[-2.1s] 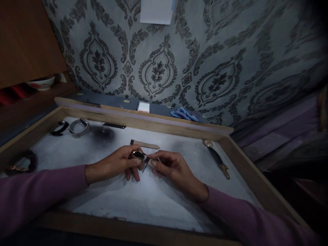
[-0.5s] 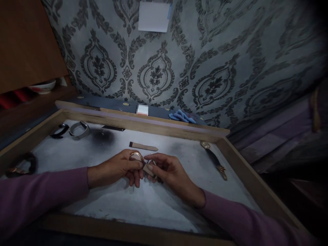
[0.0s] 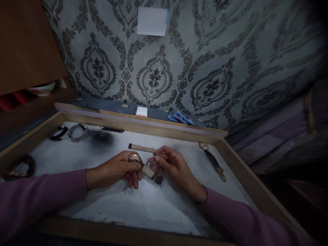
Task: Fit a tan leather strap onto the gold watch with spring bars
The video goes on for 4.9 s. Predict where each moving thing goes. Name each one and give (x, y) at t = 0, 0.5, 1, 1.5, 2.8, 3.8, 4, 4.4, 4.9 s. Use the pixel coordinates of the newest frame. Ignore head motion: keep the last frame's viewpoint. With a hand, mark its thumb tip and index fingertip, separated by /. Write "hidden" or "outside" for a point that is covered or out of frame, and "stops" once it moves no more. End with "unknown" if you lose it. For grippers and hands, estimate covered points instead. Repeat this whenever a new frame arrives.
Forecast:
thin metal spring bar: (156, 154) (148, 162) stops
right hand: (154, 155)/(155, 155) (152, 157)/(148, 160) (151, 161)/(153, 165) (147, 166)/(148, 171) (152, 161)/(148, 157) (146, 165)/(148, 172) stops

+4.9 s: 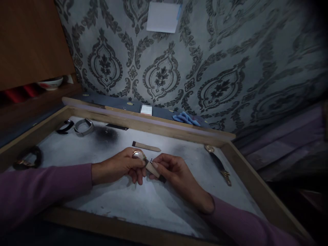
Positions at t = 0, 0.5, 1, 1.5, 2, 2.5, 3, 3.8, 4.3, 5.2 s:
right hand: (150, 163)/(152, 169) (151, 163)/(152, 169) (150, 164)/(149, 171) (150, 166)/(150, 174) (149, 165)/(149, 177) (150, 165)/(149, 177) (150, 167)/(148, 177) (149, 165)/(146, 175) stops

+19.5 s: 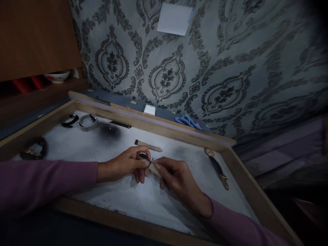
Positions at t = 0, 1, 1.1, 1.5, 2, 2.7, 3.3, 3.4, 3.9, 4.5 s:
right hand: (155, 165)/(150, 174) (154, 165)/(150, 174) (154, 164)/(151, 172) (157, 162)/(156, 172) (159, 162)/(156, 169) (157, 160)/(155, 168) (158, 159)/(155, 168) (158, 159)/(155, 168) (158, 159)/(156, 169) (157, 161)/(154, 174)

